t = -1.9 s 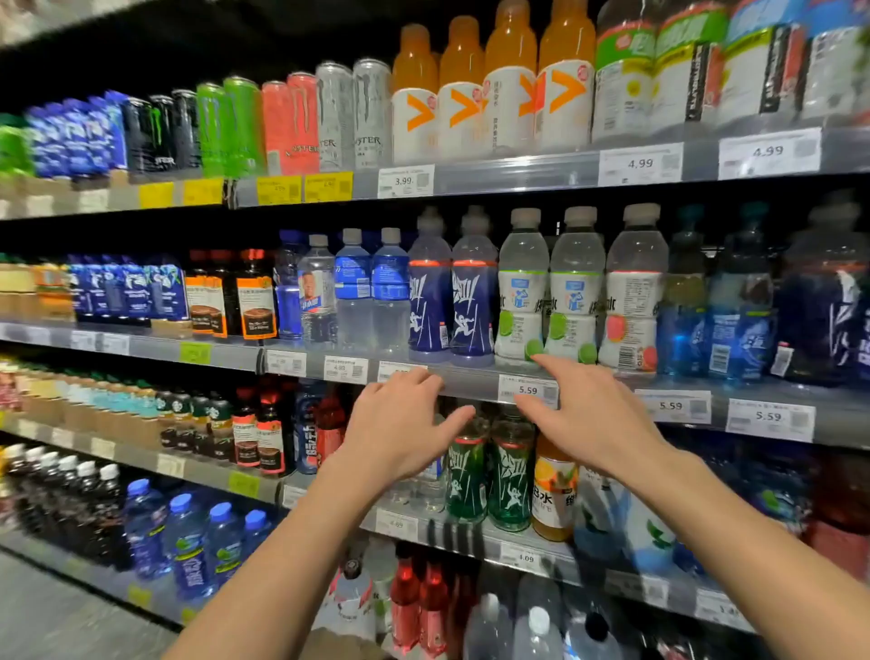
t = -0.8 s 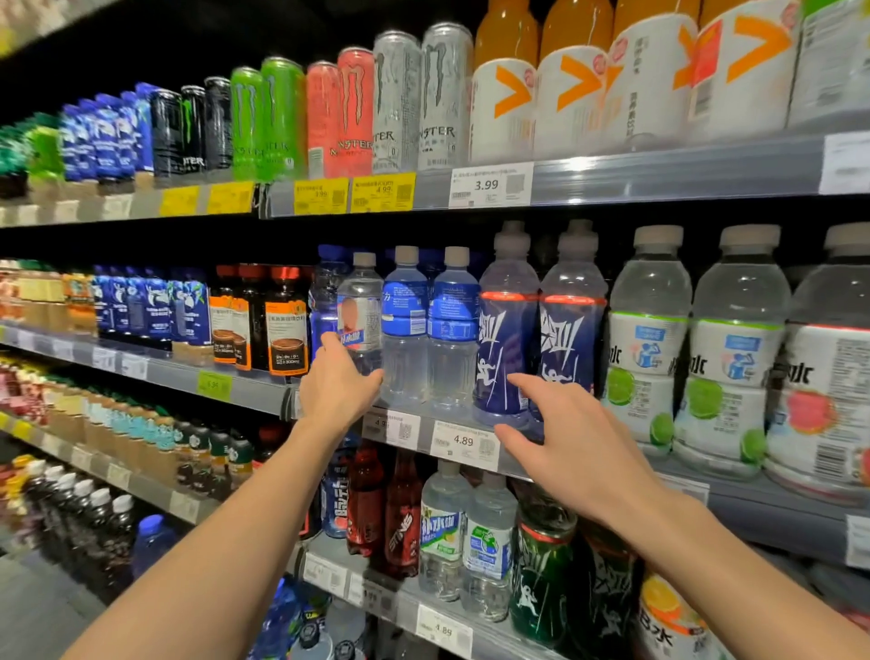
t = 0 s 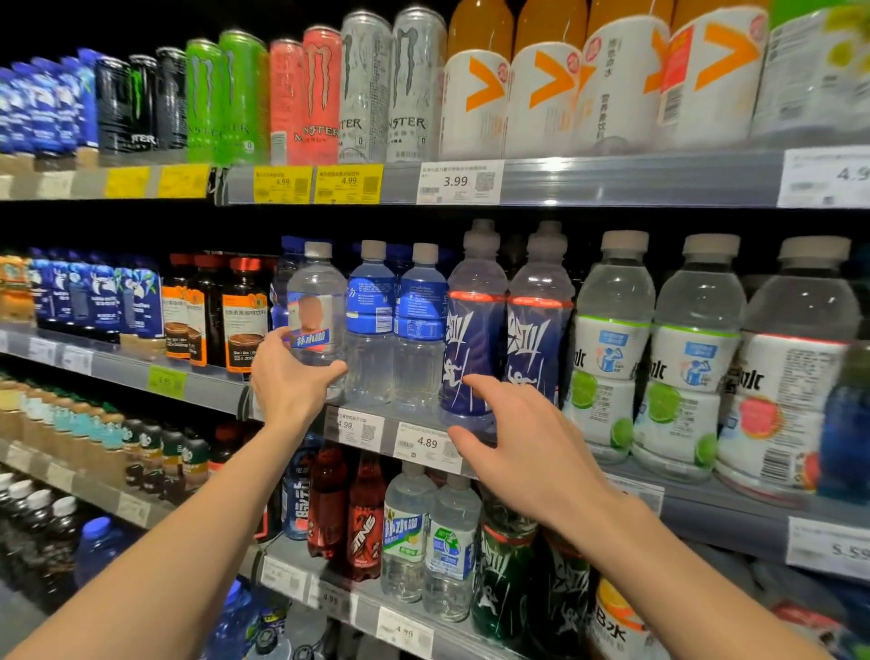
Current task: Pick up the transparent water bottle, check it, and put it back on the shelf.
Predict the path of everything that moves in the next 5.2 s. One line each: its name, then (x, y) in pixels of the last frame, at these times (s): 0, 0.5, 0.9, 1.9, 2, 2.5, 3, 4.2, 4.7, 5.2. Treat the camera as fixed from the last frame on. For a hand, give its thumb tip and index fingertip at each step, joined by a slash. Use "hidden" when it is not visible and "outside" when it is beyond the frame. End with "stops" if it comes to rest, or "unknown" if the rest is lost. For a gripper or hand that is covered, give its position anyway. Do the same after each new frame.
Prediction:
clear water bottle with portrait label: (317, 317) (398, 317) outside outside outside outside outside outside outside outside
left hand: (342, 359)/(297, 336) (442, 392)/(396, 347) outside outside outside outside outside outside outside outside
right hand: (453, 418)/(462, 372) (461, 407)/(506, 315) outside outside outside outside outside outside outside outside

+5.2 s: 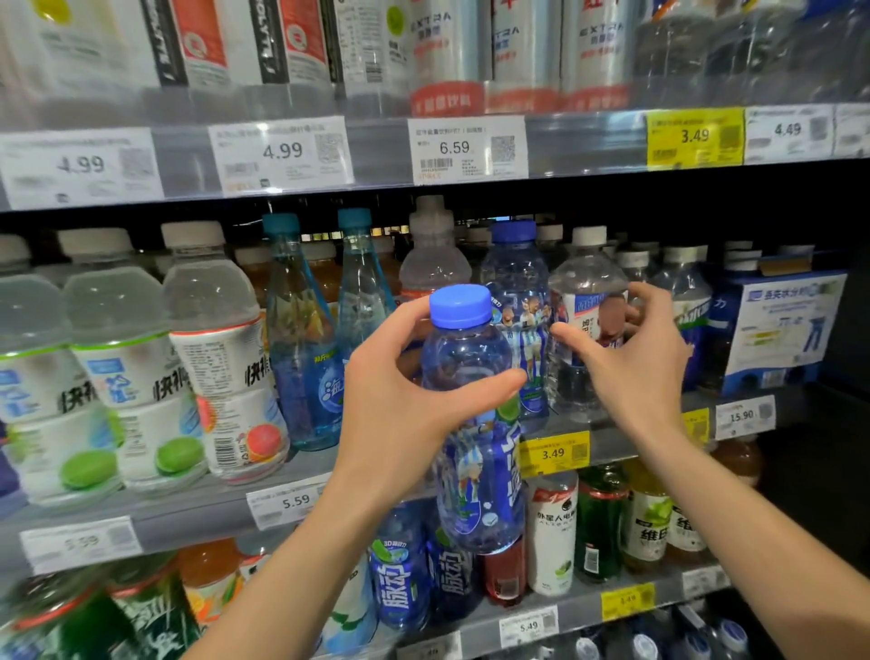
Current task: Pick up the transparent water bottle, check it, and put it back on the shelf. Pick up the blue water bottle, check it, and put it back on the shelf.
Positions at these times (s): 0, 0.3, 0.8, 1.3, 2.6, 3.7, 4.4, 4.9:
blue Mizone bottle with blue cap: (473, 419) (434, 428) (247, 494) outside outside outside outside outside
left hand: (521, 381)/(482, 303) (491, 381)/(449, 300) (311, 439)/(275, 354) outside outside outside outside outside
right hand: (554, 324)/(621, 285) (572, 318)/(640, 293) (258, 542)/(291, 446) outside outside outside outside outside

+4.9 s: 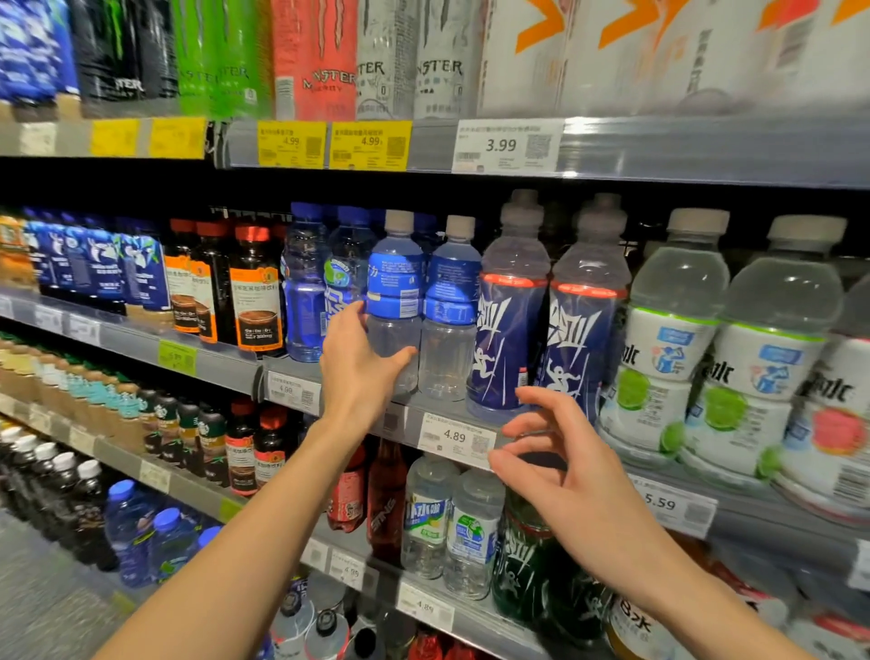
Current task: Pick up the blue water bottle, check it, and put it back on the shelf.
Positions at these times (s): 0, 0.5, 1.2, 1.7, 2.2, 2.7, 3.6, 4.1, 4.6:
Pocari Sweat bottle with blue label and white cap: (394, 299) (447, 284) outside outside outside outside outside outside outside
left hand: (414, 345)/(369, 303) (450, 350)/(413, 282) (865, 542)/(834, 420) outside outside outside outside outside outside
right hand: (490, 453)/(510, 394) (513, 433)/(537, 365) outside outside outside outside outside outside outside

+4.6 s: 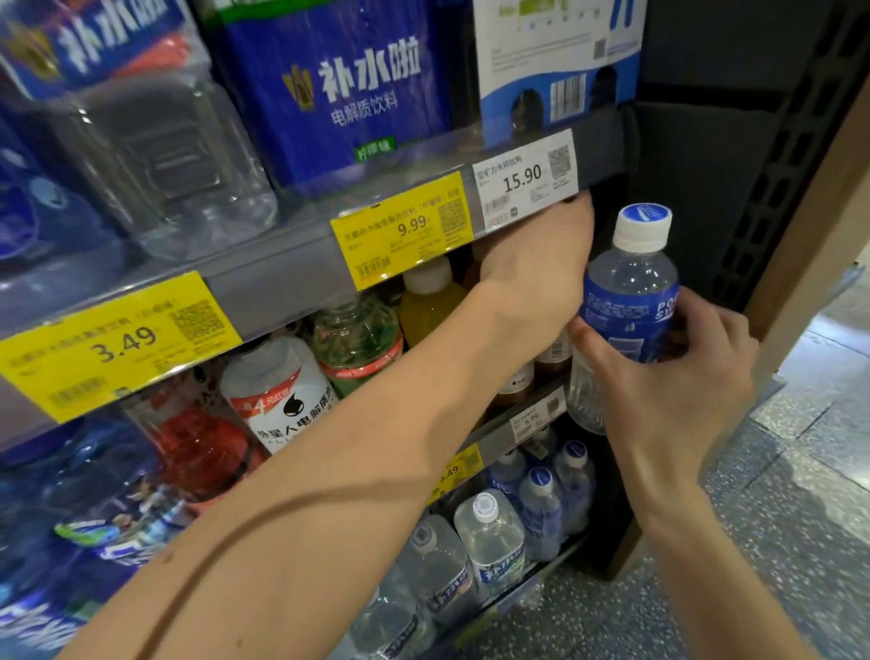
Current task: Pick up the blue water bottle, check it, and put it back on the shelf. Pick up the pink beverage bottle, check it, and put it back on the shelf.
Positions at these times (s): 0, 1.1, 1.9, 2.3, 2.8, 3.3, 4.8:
Pocari Sweat bottle with blue label and white cap: (624, 316) (638, 311) (571, 297) (566, 287) (549, 282) (546, 277) hidden
pink vitamin drink bottle: (555, 347) (541, 411) (470, 465) (453, 452) (431, 457) (416, 454) hidden
left hand: (549, 245)/(563, 208) (601, 334)/(548, 291) (499, 427)/(470, 386) (481, 401)/(449, 364) (454, 403)/(423, 363) (439, 402)/(403, 364) unknown
right hand: (577, 320)/(658, 288) (589, 320)/(670, 287) (537, 305)/(621, 256) (542, 293)/(607, 259) (556, 318)/(576, 287) (546, 309)/(558, 289) unknown

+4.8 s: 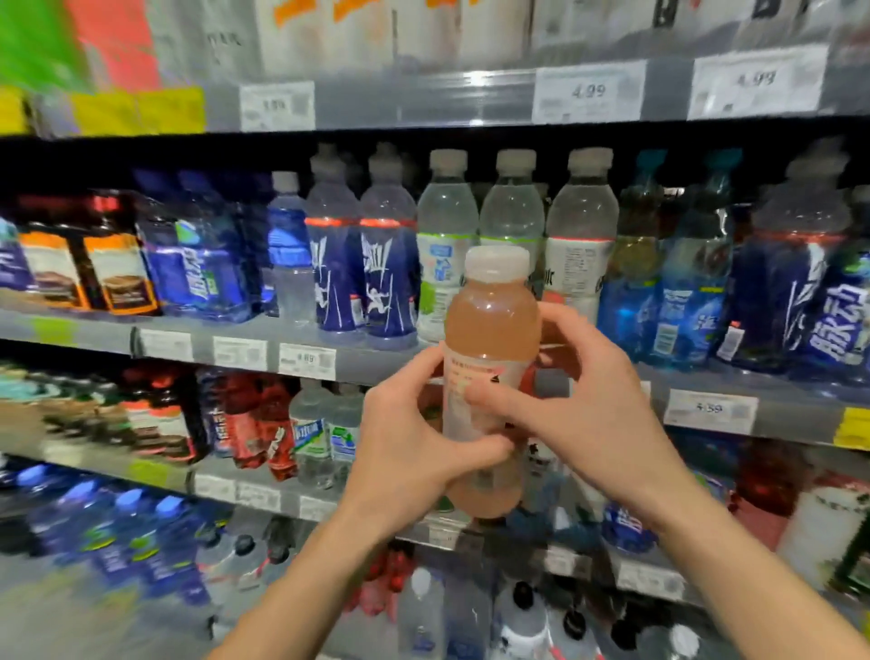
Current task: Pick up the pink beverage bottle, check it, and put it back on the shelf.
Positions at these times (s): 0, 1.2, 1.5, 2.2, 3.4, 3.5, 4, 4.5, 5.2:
pink vitamin drink bottle: (488, 381) (501, 330) (595, 314) (746, 323) outside outside (837, 272) (772, 286) (760, 284)
navy-label sports drink bottle: (786, 265) (786, 265) (786, 265) (786, 265) (744, 279) (729, 279) (660, 296) (612, 311) (611, 324)
left hand: (501, 441)/(494, 363) (500, 381)/(489, 295) (533, 271)/(525, 209) (618, 230)/(606, 164) (821, 284)/(755, 206) (798, 291)/(745, 209) (733, 273)/(680, 204) (672, 295)/(629, 224) (667, 315)/(634, 247)
right hand: (462, 401)/(495, 315) (463, 343)/(483, 270) (560, 322)/(583, 252) (722, 333)/(754, 264) outside outside (808, 281)/(869, 215) (735, 297)/(796, 234) (736, 285)/(806, 270)

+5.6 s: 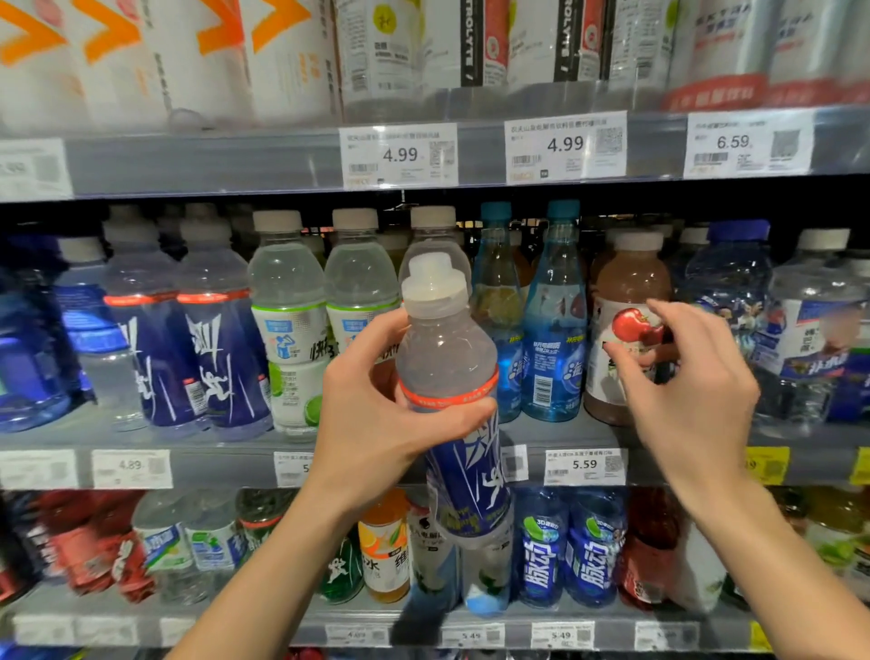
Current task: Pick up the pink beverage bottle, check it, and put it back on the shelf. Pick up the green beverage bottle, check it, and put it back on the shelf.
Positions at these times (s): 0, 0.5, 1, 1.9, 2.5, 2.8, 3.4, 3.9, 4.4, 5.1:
navy-label sports drink bottle: (453, 401) (322, 463) (142, 541) (152, 628) outside (195, 659) (208, 644) (190, 638) (175, 588) (205, 563)
green-label sports drink bottle: (262, 521) (262, 521) (262, 521) (262, 521) (262, 521) (262, 521) (167, 592) (31, 657) outside outside
left hand: (497, 402)/(448, 317) (384, 448)/(343, 348) (239, 523)/(201, 397) (225, 653)/(209, 568) (217, 625)/(228, 568) (250, 568)/(204, 497) (273, 538)/(236, 503) (188, 589)/(141, 552) (158, 601)/(120, 552) (153, 600)/(112, 553)
right hand: (614, 347)/(652, 308) (342, 525)/(350, 428) (192, 568)/(215, 445) outside/(211, 558) outside/(238, 591) outside/(264, 583) outside/(280, 573) (217, 659)/(262, 573) (215, 589)/(221, 542) (216, 549)/(260, 509)

